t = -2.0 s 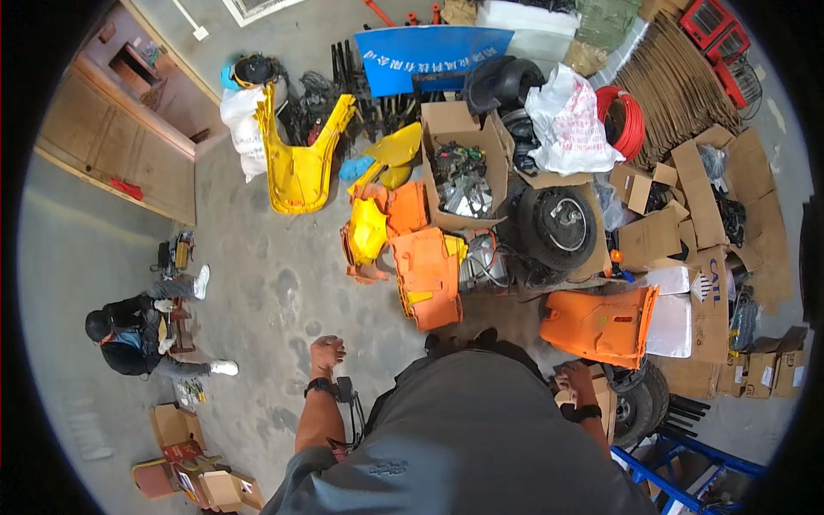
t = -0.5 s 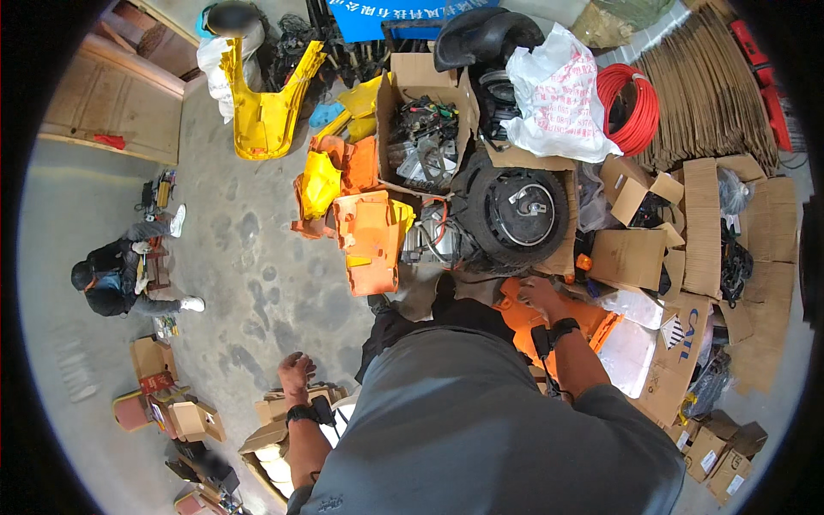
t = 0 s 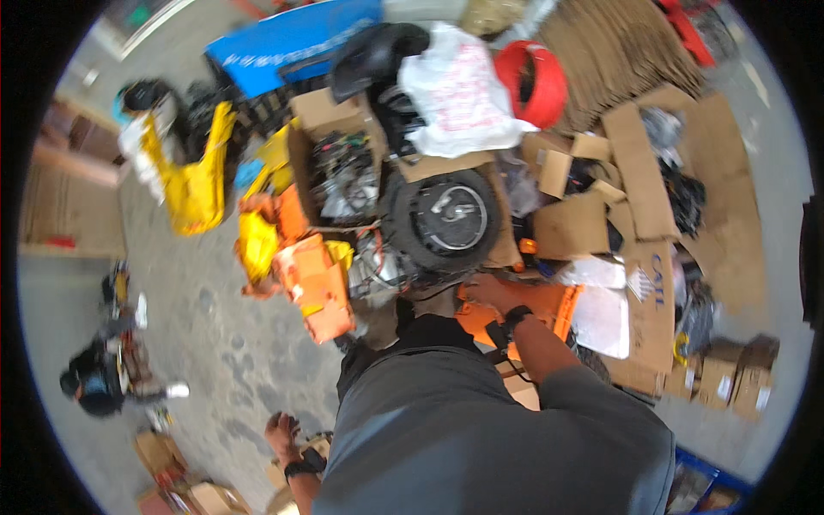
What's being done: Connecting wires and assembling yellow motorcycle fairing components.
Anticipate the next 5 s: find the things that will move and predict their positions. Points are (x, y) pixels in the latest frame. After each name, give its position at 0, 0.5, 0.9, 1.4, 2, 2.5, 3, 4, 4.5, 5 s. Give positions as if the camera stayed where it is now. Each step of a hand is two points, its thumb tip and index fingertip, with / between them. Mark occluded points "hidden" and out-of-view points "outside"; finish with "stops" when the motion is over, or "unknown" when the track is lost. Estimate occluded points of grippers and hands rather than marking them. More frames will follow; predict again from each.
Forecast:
left hand: (284, 415)/(283, 412) (288, 408)/(286, 405) (298, 411)/(296, 408) (302, 413)/(301, 411) (302, 410)/(299, 407) (304, 410)/(301, 408) (296, 428)/(294, 425) (255, 455)/(255, 453) (223, 445)/(225, 444) (176, 404)/(181, 403)
right hand: (468, 296)/(465, 289) (475, 297)/(473, 293) (477, 286)/(476, 285) (470, 284)/(468, 282) (474, 278)/(472, 276) (476, 276)/(472, 277) (443, 275)/(440, 274) (292, 317)/(297, 310) (252, 302)/(259, 299) (213, 263)/(221, 260)

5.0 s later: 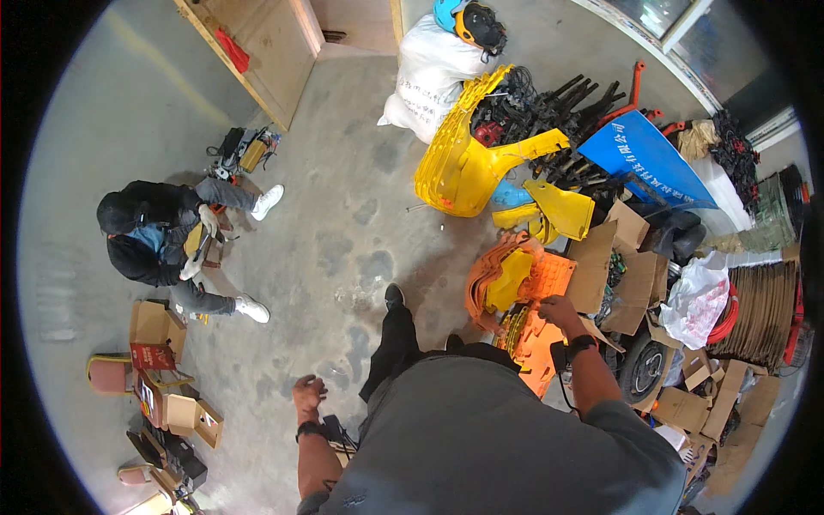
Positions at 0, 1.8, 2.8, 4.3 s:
bundled stack of yellow fairings: (461, 171) (472, 164) (443, 195) (424, 208)
left hand: (318, 380)/(315, 377) (501, 85)/(500, 75) (395, 154)/(400, 138) (373, 208)/(365, 200)
right hand: (540, 307)/(538, 304) (567, 322)/(563, 327) (539, 204)/(555, 200) (506, 197)/(523, 189)

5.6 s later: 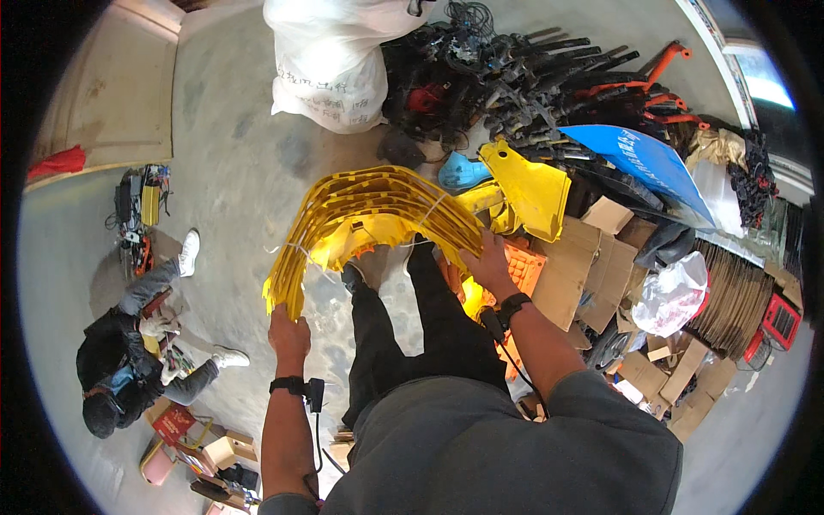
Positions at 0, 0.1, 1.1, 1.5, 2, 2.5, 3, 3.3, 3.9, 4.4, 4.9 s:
bundled stack of yellow fairings: (367, 212) (368, 211) (366, 198) (361, 182) (355, 185) (358, 182) (367, 192) (344, 190) (312, 210) (323, 201) (333, 191)
left hand: (299, 319)/(283, 305) (298, 317)/(282, 304) (243, 252)/(237, 241) (238, 242)/(228, 227) (223, 209)/(211, 205) (234, 221)/(222, 212) (268, 295)/(256, 282) (291, 328)/(273, 316) (404, 324)/(386, 315) (438, 272)/(425, 276) (423, 295)/(419, 300)
right hand: (463, 254)/(484, 229) (463, 254)/(483, 228) (450, 225)/(463, 189) (427, 214)/(445, 179) (426, 167)/(450, 140) (482, 256)/(483, 252) (454, 245)/(473, 210) (433, 239)/(455, 195) (356, 181)/(360, 132) (431, 267)/(426, 259) (448, 273)/(449, 261)

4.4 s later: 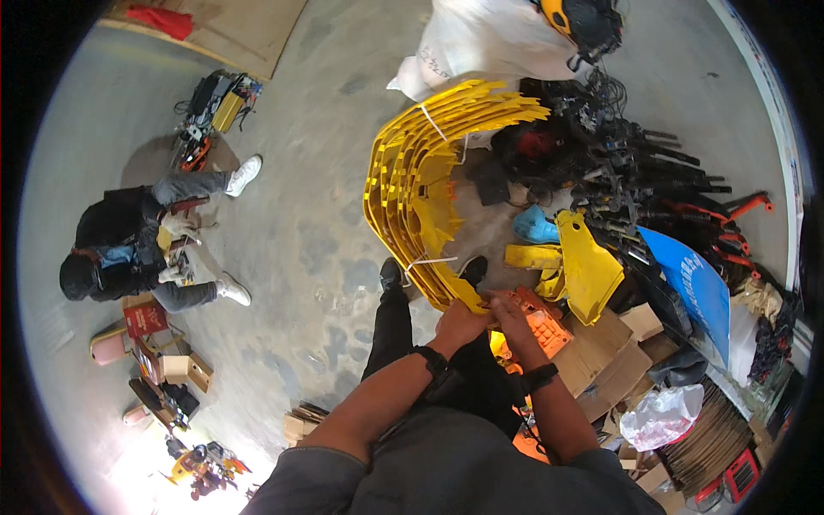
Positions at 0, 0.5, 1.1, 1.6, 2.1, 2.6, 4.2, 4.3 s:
bundled stack of yellow fairings: (409, 191) (435, 187) (446, 183) (441, 200) (418, 157) (430, 142) (402, 198) (402, 198)
left hand: (495, 309)/(478, 306) (474, 324)/(465, 326) (414, 152)/(411, 124) (395, 160)/(395, 151) (362, 137)/(349, 124) (369, 154)/(358, 131) (434, 272)/(436, 266) (433, 272)/(435, 266)
right hand: (493, 301)/(487, 292) (501, 314)/(504, 302) (548, 326)/(539, 317) (574, 307)/(562, 301) (592, 191)/(600, 188) (474, 279)/(481, 279) (486, 197)/(498, 194) (485, 197)/(496, 196)

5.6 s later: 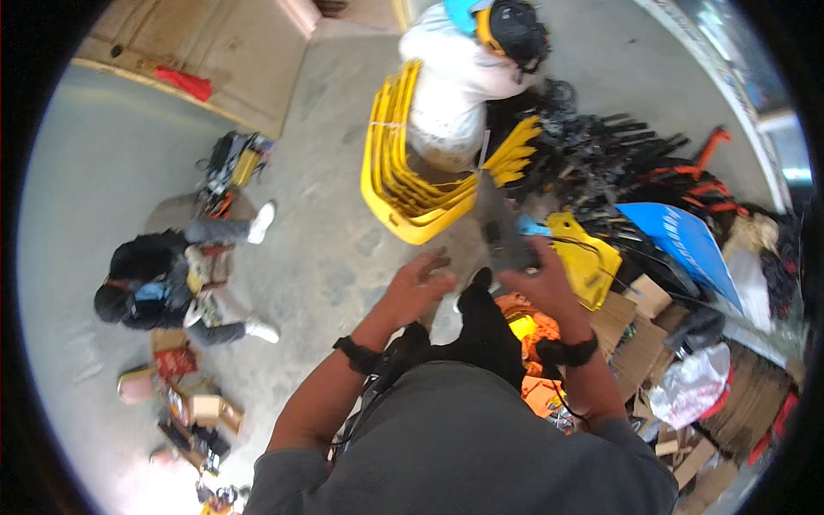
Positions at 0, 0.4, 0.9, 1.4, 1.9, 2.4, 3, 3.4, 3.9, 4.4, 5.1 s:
black ribbed plastic panel with wires: (500, 229) (356, 251) (298, 235) (259, 212) (205, 193) (178, 188) (181, 178) (204, 146) (219, 142) (234, 157) (255, 160)
left hand: (450, 277)/(441, 252) (341, 277)/(343, 262) (282, 290)/(274, 268) (239, 282)/(227, 263) (175, 261)/(167, 245) (156, 248)/(150, 234) (152, 252)/(144, 234) (147, 273)/(137, 240) (161, 266)/(150, 234) (192, 255)/(177, 233) (218, 254)/(202, 230)
right hand: (504, 278)/(516, 251) (365, 344)/(355, 314) (343, 329)/(344, 309) (332, 309)/(334, 296) (345, 310)/(341, 295) (343, 314)/(338, 303) (352, 296)/(347, 284) (346, 275)/(345, 267) (318, 323)/(327, 318) (319, 314)/(326, 300) (323, 311)/(324, 297)

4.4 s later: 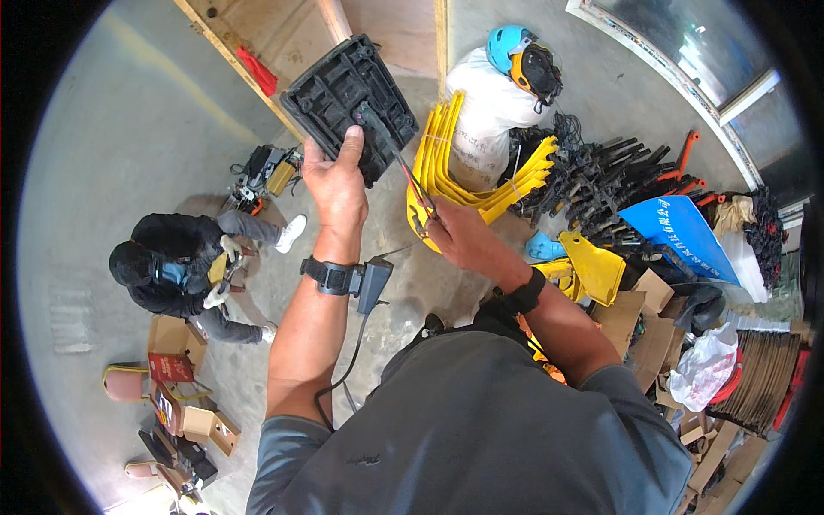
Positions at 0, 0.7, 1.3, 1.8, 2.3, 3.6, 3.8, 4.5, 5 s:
black ribbed plastic panel with wires: (350, 109) (363, 121) (355, 117) (357, 139) (366, 171) (351, 184) (349, 180) (520, 234) (601, 239)
left hand: (354, 129)/(338, 114) (368, 142)/(353, 125) (361, 143)/(349, 131) (360, 156)/(348, 142) (358, 188)/(348, 171) (341, 196)/(334, 183) (336, 195)/(330, 183) (394, 229)/(389, 221) (339, 263)/(332, 264)
right hand: (430, 221)/(433, 215) (428, 226)/(425, 220) (458, 214)/(456, 220) (475, 225)/(476, 226) (470, 244)/(471, 240) (540, 261)/(532, 266) (546, 263)/(538, 271) (599, 211)/(589, 203) (649, 217)/(644, 213)

